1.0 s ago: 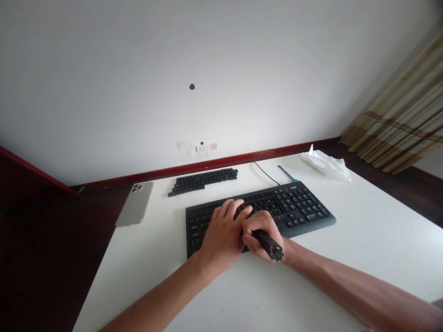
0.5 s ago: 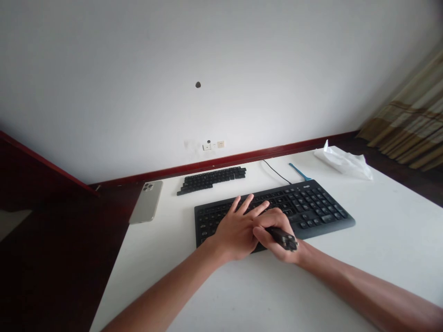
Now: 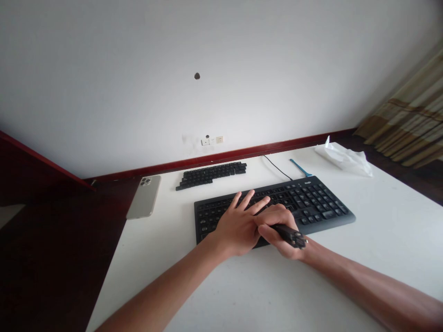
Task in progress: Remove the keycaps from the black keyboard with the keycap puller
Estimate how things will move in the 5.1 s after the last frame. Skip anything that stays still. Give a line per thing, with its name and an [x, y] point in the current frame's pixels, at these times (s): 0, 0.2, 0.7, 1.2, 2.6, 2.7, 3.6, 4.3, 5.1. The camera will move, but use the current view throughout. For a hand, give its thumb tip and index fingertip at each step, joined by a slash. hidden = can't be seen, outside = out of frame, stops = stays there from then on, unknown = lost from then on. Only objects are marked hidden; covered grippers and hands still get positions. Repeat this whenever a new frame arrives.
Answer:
black keycap puller: [288, 235] [291, 236] [283, 225] [284, 216] [306, 170] stops
black keycap: hidden hidden hidden hidden [262, 221] [250, 206] [220, 189] [220, 187] [209, 183]
left hand: [263, 227]/[277, 213] [264, 227]/[277, 212] [265, 226]/[277, 209] [269, 226]/[277, 211] [261, 220]/[263, 221] [251, 207]/[252, 208] [219, 184]/[221, 183] [209, 185]/[219, 190] [204, 183]/[216, 183]
right hand: [258, 228]/[275, 239] [258, 227]/[277, 239] [253, 223]/[269, 234] [253, 210]/[273, 227] [279, 171]/[295, 184] [279, 171]/[295, 184] [278, 170]/[294, 183] stops

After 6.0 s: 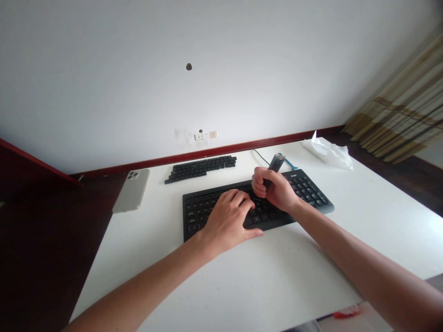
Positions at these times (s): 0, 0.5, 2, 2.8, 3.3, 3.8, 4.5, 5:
black keycap puller: [273, 168] [272, 173] [275, 206] [286, 232] [286, 240] [315, 266] [285, 182] [287, 180]
left hand: [262, 233]/[256, 211] [259, 233]/[248, 216] [264, 222]/[247, 206] [261, 219]/[275, 204] [258, 218]/[272, 209] [263, 217]/[277, 206] [261, 226]/[271, 193] [249, 212]/[251, 207]
right hand: [256, 172]/[264, 184] [253, 169]/[267, 187] [249, 207]/[265, 221] [256, 218]/[271, 229] [259, 224]/[271, 236] [273, 238]/[281, 248] [264, 168]/[281, 184] [270, 169]/[280, 185]

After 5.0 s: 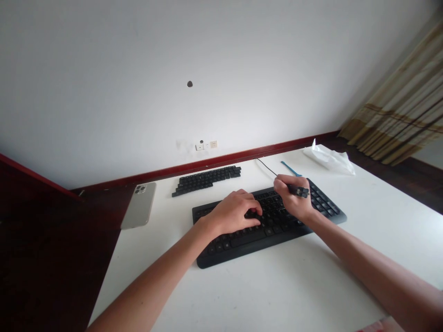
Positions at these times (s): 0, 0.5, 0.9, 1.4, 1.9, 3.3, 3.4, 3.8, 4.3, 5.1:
black keycap: [258, 217] [230, 191] [226, 194] [225, 192] [224, 191] [221, 191] [222, 192] [221, 192] [222, 192] [219, 185]
left hand: [260, 224]/[262, 218] [232, 193]/[233, 195] [228, 193]/[227, 197] [218, 187]/[227, 190] [222, 192]/[228, 195] [223, 193]/[228, 191] [223, 189]/[225, 189] [222, 188]/[224, 192] [216, 185]/[220, 190] [218, 187]/[218, 189]

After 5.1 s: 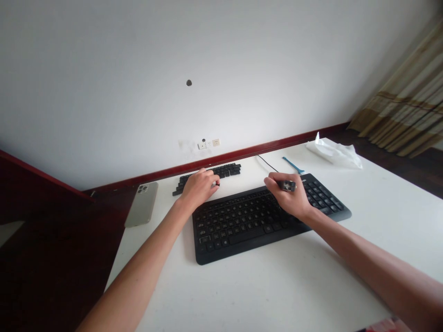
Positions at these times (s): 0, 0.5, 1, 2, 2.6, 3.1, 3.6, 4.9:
black keycap puller: [285, 185] [283, 187] [281, 186] [280, 180] [278, 180] [273, 185] [285, 212] [299, 232]
left hand: [216, 185]/[217, 187] [213, 181]/[214, 184] [214, 182]/[213, 183] [278, 239]/[275, 219] [277, 243]/[272, 219] [270, 233]/[264, 216] [270, 228]/[264, 226] [275, 230]/[273, 205]
right hand: [266, 178]/[282, 192] [264, 179]/[280, 191] [263, 180]/[279, 191] [271, 164]/[272, 180] [264, 168]/[275, 188] [254, 183]/[273, 197] [280, 241]/[285, 229] [265, 218]/[275, 238]

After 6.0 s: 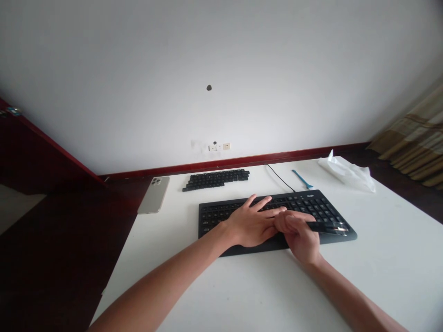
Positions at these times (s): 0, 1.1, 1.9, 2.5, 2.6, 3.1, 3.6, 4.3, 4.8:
black keycap puller: [320, 227] [290, 182] [284, 188] [283, 190] [284, 189] [282, 189] stops
black keycap: hidden [269, 222] [236, 191] [231, 185] [230, 185] [233, 188] [230, 184] stops
left hand: [279, 230]/[290, 225] [268, 225]/[269, 221] [234, 192]/[236, 188] [229, 187]/[229, 186] [229, 187]/[229, 186] [232, 191]/[231, 189] [228, 184]/[229, 186] [228, 184]/[228, 182] [224, 184]/[227, 174]
right hand: [286, 214]/[297, 237] [277, 174]/[290, 187] [271, 180]/[284, 192] stops

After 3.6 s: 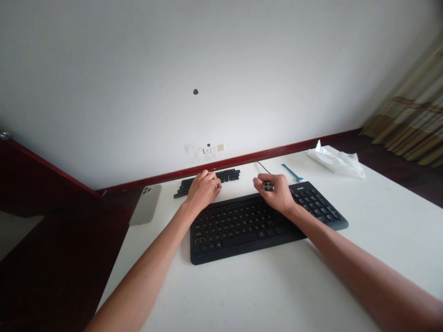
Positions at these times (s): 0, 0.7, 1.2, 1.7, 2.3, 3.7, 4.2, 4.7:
black keycap puller: [267, 186] [266, 187] [266, 187] [266, 187] [269, 173] [291, 193] [279, 207] [282, 218]
left hand: [219, 187]/[219, 189] [218, 186]/[218, 184] [215, 187]/[217, 176] [216, 187]/[217, 177] [242, 198]/[238, 195] [287, 248]/[269, 229] [273, 233]/[268, 214] [270, 228]/[272, 212]
right hand: [257, 181]/[270, 189] [255, 182]/[268, 189] [256, 181]/[270, 189] [256, 182]/[270, 189] [256, 172]/[266, 183] [271, 187]/[287, 203] [256, 207]/[271, 221] [256, 213]/[273, 229]

